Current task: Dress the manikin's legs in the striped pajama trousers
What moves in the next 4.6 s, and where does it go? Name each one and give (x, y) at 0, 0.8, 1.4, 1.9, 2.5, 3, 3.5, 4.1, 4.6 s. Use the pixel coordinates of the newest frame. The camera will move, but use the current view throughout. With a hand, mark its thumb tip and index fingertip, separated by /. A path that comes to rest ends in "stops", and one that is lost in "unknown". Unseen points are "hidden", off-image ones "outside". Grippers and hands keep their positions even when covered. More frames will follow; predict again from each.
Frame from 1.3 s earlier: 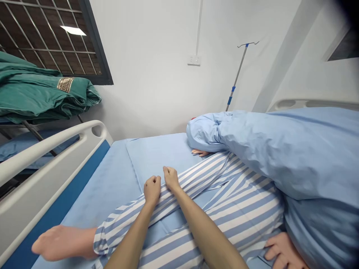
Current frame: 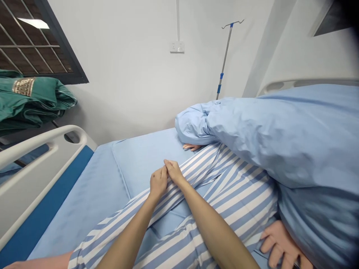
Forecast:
blue and white striped pajama trousers: (208, 203) (211, 201) (206, 210) (200, 209) (194, 215) (199, 212) (197, 213) (193, 215) (191, 213)
left hand: (164, 168)/(167, 179) (170, 172)/(169, 181) (96, 207)/(99, 222) (102, 217)/(106, 226) (88, 214)/(103, 218) (102, 212)/(112, 213) (103, 212)/(111, 215) (120, 200)/(127, 199) (120, 199)/(127, 208)
right hand: (165, 161)/(168, 170) (181, 156)/(179, 163) (180, 157)/(179, 164) (166, 166)/(169, 173) (98, 210)/(101, 222) (100, 205)/(105, 216) (113, 203)/(119, 214) (119, 195)/(123, 207) (127, 194)/(136, 200)

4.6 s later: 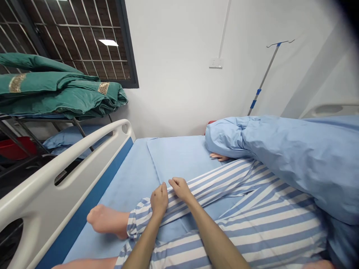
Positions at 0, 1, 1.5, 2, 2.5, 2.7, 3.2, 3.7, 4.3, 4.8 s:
blue and white striped pajama trousers: (227, 214) (233, 213) (235, 215) (234, 216) (233, 216) (232, 214) (233, 212) (232, 208) (235, 213) (237, 217)
left hand: (164, 184)/(167, 193) (175, 179)/(179, 188) (180, 175)/(184, 183) (184, 180)/(184, 188) (189, 170)/(190, 176) (190, 171)/(193, 179) (194, 174)/(194, 181) (203, 169)/(206, 176) (206, 172)/(206, 179) (149, 215)/(146, 232)
right hand: (171, 181)/(177, 188) (180, 175)/(185, 182) (183, 174)/(186, 182) (189, 172)/(194, 180) (192, 168)/(193, 177) (193, 169)/(193, 176) (197, 168)/(200, 175) (208, 162)/(210, 170) (207, 166)/(209, 174) (206, 168)/(209, 174)

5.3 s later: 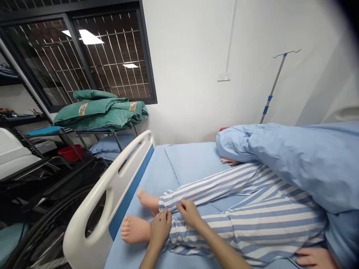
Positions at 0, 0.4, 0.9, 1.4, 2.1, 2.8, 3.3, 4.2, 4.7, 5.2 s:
blue and white striped pajama trousers: (238, 210) (235, 212) (234, 212) (230, 213) (231, 213) (225, 216) (224, 214) (230, 214) (230, 213) (224, 215)
left hand: (168, 215)/(168, 215) (161, 222)/(162, 225) (165, 204)/(167, 212) (169, 208)/(172, 211) (174, 205)/(177, 212) (175, 208)/(178, 215) (175, 207)/(178, 215) (176, 208)/(178, 216) stops
right hand: (179, 205)/(182, 212) (165, 208)/(168, 217) (170, 205)/(169, 216) (171, 204)/(170, 214) (178, 203)/(176, 213) (178, 204)/(178, 214) (179, 203)/(177, 214) (180, 204)/(176, 212) (179, 204)/(176, 213) (184, 205)/(183, 215)

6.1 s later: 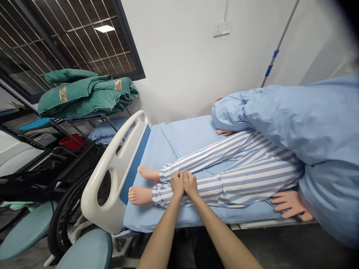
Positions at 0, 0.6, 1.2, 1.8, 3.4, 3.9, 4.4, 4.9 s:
blue and white striped pajama trousers: (223, 174) (218, 176) (215, 176) (218, 174) (223, 173) (225, 170) (229, 170) (220, 173)
left hand: (181, 174)/(182, 179) (180, 176)/(183, 180) (184, 174)/(185, 180) (192, 174)/(191, 172) (203, 170)/(203, 175) (206, 166)/(206, 173) (209, 166)/(213, 171) (215, 166)/(217, 173)
right hand: (184, 173)/(181, 179) (183, 174)/(182, 181) (193, 168)/(191, 174) unknown

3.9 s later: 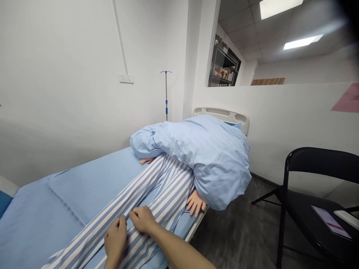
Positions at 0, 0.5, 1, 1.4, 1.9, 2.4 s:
blue and white striped pajama trousers: (148, 206) (151, 204) (143, 213) (151, 207) (154, 201) (153, 206)
left hand: (124, 215)/(127, 225) (129, 212)/(135, 216) (136, 209)/(140, 215) (149, 196)/(153, 200) (148, 200)/(153, 201) (81, 268)/outside
right hand: (131, 211)/(132, 220) (134, 206)/(134, 217) (149, 195)/(151, 204) (151, 193)/(152, 202) (161, 184)/(164, 190) (160, 191)/(165, 194)

